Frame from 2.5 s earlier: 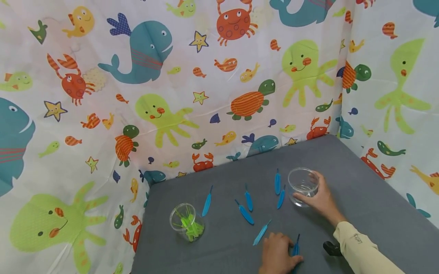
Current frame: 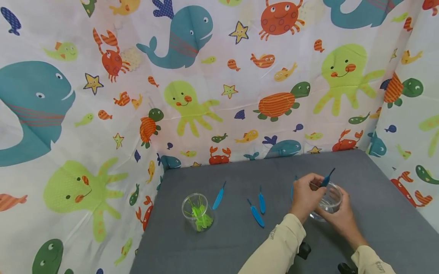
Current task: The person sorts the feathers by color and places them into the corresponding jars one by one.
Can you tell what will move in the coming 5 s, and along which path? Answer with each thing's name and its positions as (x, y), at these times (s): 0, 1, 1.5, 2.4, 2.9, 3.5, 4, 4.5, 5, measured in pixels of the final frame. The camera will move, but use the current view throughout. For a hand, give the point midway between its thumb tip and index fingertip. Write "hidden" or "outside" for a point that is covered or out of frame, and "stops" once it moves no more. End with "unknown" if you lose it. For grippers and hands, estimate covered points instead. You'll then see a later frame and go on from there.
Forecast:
dark blue feather: (326, 180) (320, 210) stops
blue feather: (261, 202) (261, 202) (261, 200) (261, 196) (262, 197) (266, 198) (277, 188) (297, 174) (315, 179)
left hand: (327, 184) (313, 181) (276, 179) (264, 193) (261, 195) (265, 197) (278, 189) (300, 176) (318, 179)

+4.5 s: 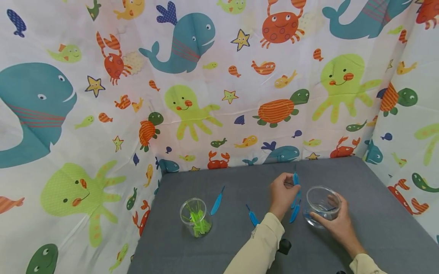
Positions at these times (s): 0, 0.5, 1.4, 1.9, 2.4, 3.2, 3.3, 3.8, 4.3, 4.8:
blue feather: (296, 180) (314, 184) (319, 212) stops
blue feather: (217, 203) (217, 203) (217, 203) (217, 203) (217, 203) (221, 195) (219, 197) (228, 199) (237, 197) (248, 191)
left hand: (299, 181) (317, 185) (312, 183) (277, 179) (247, 189) (230, 198) (231, 202) (233, 206) (236, 199) (249, 191)

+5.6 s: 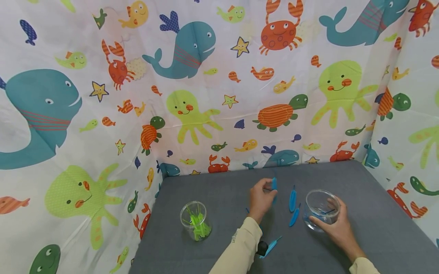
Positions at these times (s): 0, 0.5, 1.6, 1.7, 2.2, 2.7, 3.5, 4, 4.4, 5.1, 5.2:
blue feather: (274, 186) (298, 185) (325, 212) stops
blue feather: (254, 224) (254, 224) (254, 224) (254, 224) (254, 224) (256, 227) (257, 222) (262, 219) (265, 211) (272, 210) (274, 210)
left hand: (276, 185) (300, 184) (314, 190) (309, 189) (268, 196) (253, 210) (259, 220) (261, 221) (265, 214) (273, 211) (274, 211)

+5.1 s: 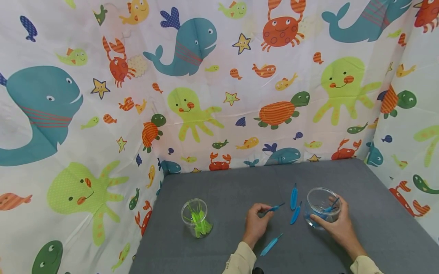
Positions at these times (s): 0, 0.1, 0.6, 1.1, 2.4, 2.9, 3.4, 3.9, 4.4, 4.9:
blue feather: (273, 209) (275, 208) (279, 207) (296, 198) (324, 210) hidden hidden hidden hidden hidden
light blue feather: (270, 246) (270, 246) (270, 246) (270, 246) (270, 246) (270, 246) (270, 246) (272, 243) (277, 246) (279, 250)
left hand: (274, 209) (275, 209) (283, 206) (298, 201) (318, 192) (299, 191) (282, 218) (277, 244) (278, 245) (279, 250)

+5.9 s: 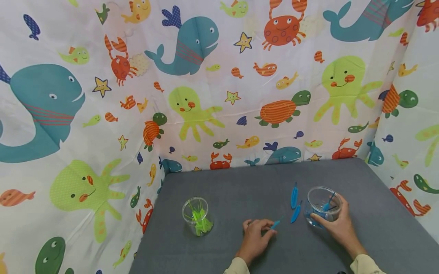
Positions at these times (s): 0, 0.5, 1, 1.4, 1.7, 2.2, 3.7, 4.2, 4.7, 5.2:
light blue feather: (275, 225) (281, 210) (295, 190) (312, 187) (316, 189) hidden hidden hidden hidden hidden
blue feather: (296, 213) (296, 213) (296, 213) hidden hidden hidden (296, 210) (297, 212) (297, 212) (296, 202)
left hand: (277, 226) (286, 212) (303, 191) (317, 189) (322, 191) (319, 190) (297, 208) (296, 209) (293, 211) (293, 203)

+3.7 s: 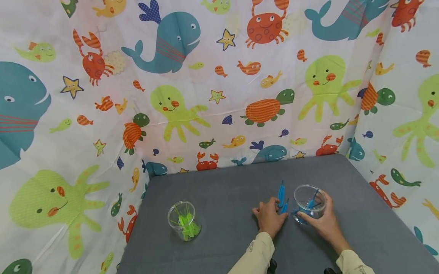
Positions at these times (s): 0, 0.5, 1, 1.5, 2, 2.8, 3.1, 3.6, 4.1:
blue feather: (283, 209) (284, 210) (284, 210) (283, 200) (283, 192) (300, 184) (305, 188) hidden hidden
left hand: (284, 206) (283, 207) (280, 209) (280, 201) (288, 193) (305, 187) (309, 191) (305, 187) (291, 185)

